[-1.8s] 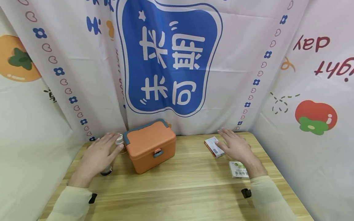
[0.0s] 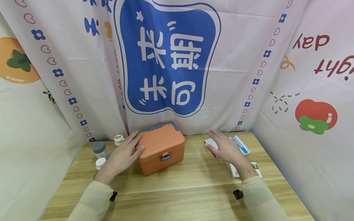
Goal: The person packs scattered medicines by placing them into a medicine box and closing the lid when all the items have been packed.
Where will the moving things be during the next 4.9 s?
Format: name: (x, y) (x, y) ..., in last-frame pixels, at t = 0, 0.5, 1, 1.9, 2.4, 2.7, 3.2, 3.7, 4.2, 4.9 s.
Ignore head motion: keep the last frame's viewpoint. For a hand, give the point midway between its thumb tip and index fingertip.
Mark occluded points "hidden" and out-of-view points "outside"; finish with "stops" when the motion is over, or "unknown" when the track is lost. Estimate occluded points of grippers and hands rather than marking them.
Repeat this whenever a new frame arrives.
orange plastic medicine box with hinged lid: (161, 149) (167, 151) (172, 155) (178, 159) stops
left hand: (139, 141) (144, 142) (150, 143) unknown
right hand: (201, 138) (195, 138) (192, 143) (196, 148) (198, 149) (200, 148) (199, 148) (199, 147) (199, 144) (198, 141)

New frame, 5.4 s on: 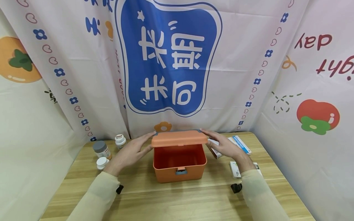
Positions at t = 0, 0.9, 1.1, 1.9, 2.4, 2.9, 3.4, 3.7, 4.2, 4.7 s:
left hand: (150, 139) (151, 134) (152, 133) (151, 129) (151, 127) (152, 129) (152, 131) (152, 131) stops
right hand: (198, 137) (197, 133) (197, 132) (197, 129) (196, 126) (195, 127) (194, 129) (194, 130) stops

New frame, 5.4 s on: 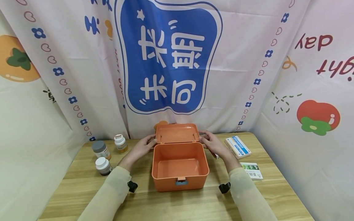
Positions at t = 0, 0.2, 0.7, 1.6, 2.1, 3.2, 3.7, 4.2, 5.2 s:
amber pill bottle with printed white cap: (121, 143) (121, 143) (121, 143) (121, 143) (121, 143) (121, 143) (122, 141) (126, 143) (131, 139)
left hand: (152, 137) (152, 137) (152, 138) (145, 136) (137, 133) (118, 130) (117, 133) (119, 136) (123, 132)

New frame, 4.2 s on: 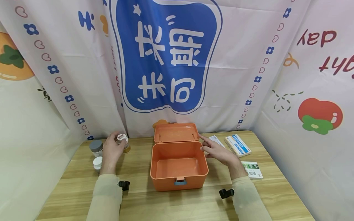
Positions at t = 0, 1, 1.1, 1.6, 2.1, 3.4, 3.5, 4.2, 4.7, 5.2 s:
amber pill bottle with printed white cap: (124, 142) (129, 139) (129, 138) (133, 136) (136, 134) (151, 134) (152, 134) (157, 140) (161, 146) (162, 152)
left hand: (117, 135) (121, 132) (121, 131) (127, 129) (130, 129) (147, 131) (148, 131) (153, 136) (156, 141) (161, 148)

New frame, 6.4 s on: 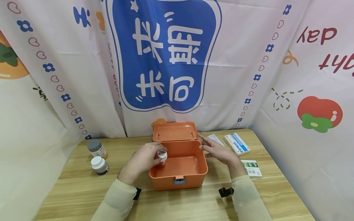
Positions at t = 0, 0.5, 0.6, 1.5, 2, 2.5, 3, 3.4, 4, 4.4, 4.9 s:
left hand: (160, 155) (158, 151) (157, 150) (142, 144) (131, 141) (121, 140) (111, 141) (103, 143) (99, 151) (97, 156) (96, 160)

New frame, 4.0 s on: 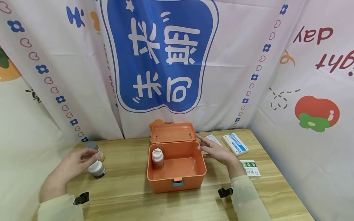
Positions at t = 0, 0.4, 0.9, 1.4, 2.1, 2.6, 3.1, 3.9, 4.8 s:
dark pill bottle with plain white cap: (97, 169) (97, 169) (97, 168) (97, 168) (106, 162) (116, 156) (125, 152) (136, 145) (153, 146)
left hand: (95, 154) (94, 159) (92, 163) (91, 164) (100, 158) (110, 153) (118, 149) (128, 143) (144, 145)

